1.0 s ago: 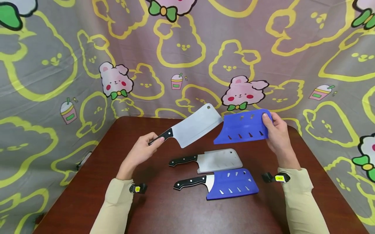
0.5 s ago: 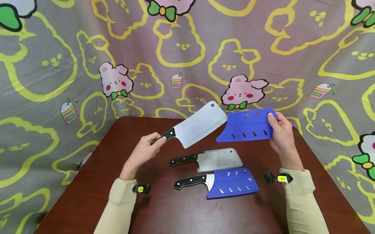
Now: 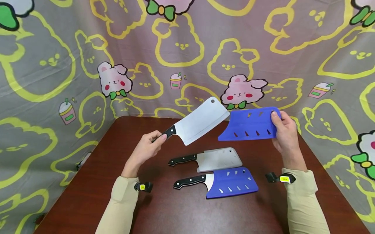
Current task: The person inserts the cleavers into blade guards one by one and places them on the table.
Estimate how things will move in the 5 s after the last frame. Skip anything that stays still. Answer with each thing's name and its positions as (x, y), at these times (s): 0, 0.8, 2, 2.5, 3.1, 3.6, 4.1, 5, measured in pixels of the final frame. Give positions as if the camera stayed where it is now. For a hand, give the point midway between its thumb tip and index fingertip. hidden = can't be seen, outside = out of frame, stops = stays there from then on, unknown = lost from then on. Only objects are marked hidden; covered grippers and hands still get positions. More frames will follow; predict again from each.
blue plastic blade guard: (251, 124) (252, 125) (261, 122) (261, 121) (259, 122) (260, 122) (260, 121) (261, 124)
left hand: (164, 140) (165, 141) (173, 140) (170, 139) (168, 139) (168, 139) (169, 139) (170, 144)
right hand: (272, 114) (274, 114) (283, 110) stops

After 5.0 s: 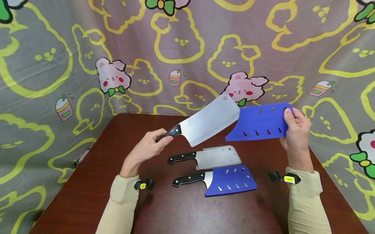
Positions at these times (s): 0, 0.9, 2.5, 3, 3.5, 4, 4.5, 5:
steel cleaver with black handle: (201, 125) (201, 148) (214, 141) (210, 142) (207, 145) (198, 140) (197, 139) (190, 141)
blue plastic blade guard: (262, 122) (261, 133) (233, 137) (227, 139) (222, 143) (209, 138) (207, 139) (199, 139)
left hand: (169, 142) (166, 153) (186, 149) (181, 149) (181, 152) (176, 145) (179, 141) (172, 132)
right hand: (285, 109) (281, 113) (251, 120) (244, 123) (235, 129) (226, 130) (218, 134) (218, 136)

